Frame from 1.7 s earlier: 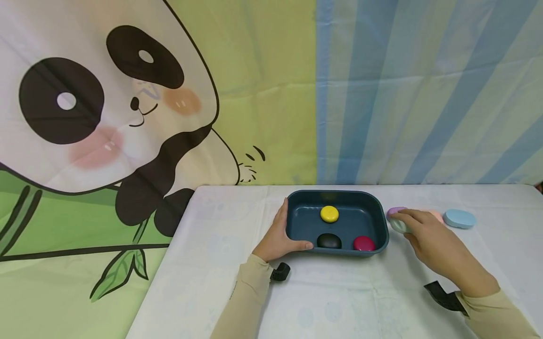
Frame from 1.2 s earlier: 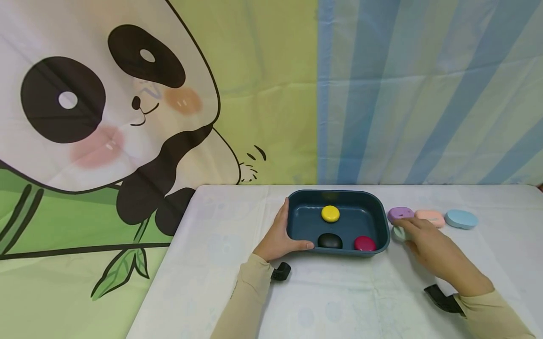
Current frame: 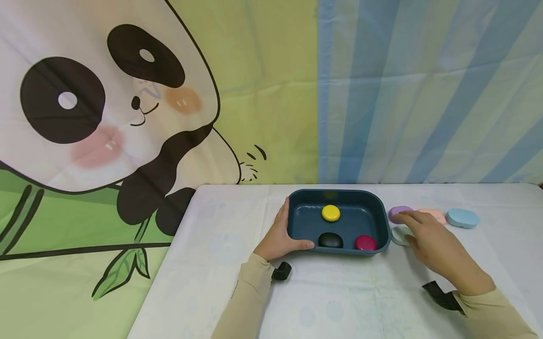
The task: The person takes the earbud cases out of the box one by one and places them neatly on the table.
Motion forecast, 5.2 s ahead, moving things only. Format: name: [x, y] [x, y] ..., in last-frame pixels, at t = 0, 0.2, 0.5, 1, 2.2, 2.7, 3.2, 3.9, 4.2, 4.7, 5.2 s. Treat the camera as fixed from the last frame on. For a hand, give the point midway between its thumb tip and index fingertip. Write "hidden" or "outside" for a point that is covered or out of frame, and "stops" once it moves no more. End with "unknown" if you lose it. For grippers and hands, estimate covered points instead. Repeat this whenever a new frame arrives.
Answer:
black oval earbud case: [331, 241] [331, 241] [331, 241] [331, 241] [328, 240] [328, 239] [328, 237] [334, 233] [338, 231] [350, 227] [366, 227]
right hand: [399, 230] [392, 226] [379, 223] [349, 225] [323, 241] [322, 241] [323, 242] [328, 235] [332, 233] [345, 230] [359, 229]

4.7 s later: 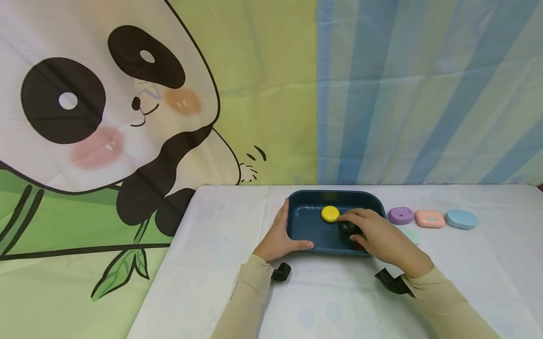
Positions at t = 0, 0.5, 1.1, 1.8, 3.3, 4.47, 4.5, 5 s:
black oval earbud case: [350, 228] [365, 227] [384, 227] [410, 231] [432, 241] hidden hidden [437, 240]
right hand: [344, 230] [358, 229] [379, 229] [406, 234] [427, 243] [392, 228] [390, 228] [363, 221]

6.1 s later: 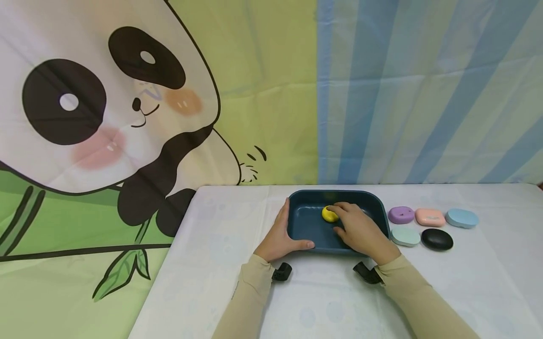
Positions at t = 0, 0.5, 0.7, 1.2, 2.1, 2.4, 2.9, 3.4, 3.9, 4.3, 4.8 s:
yellow earbud case: [330, 214] [328, 214] [329, 214] [331, 221] [341, 219] [346, 219] [359, 218] [376, 220] [395, 223] [412, 226] [437, 233]
right hand: [330, 219] [325, 222] [326, 222] [328, 222] [338, 220] [342, 220] [355, 220] [371, 222] [391, 226] [409, 229] [435, 237]

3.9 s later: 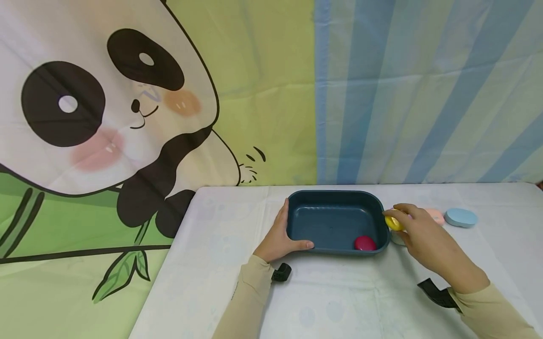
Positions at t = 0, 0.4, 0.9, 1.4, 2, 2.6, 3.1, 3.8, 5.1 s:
yellow earbud case: [394, 223] [411, 226] [436, 233] [454, 237] [463, 245] [463, 243] [467, 241] stops
right hand: [390, 226] [408, 229] [434, 236] [452, 240] [463, 245] [464, 243] [460, 241] [412, 227] [357, 227]

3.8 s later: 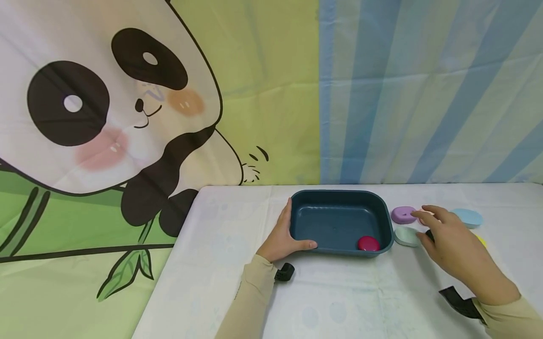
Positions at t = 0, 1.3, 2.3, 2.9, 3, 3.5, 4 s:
crimson round earbud case: [368, 244] [368, 244] [361, 243] [358, 235] [358, 234] [356, 229] [363, 224]
right hand: [416, 227] [361, 227] [359, 244] [354, 241] [354, 240] [351, 230] [357, 225]

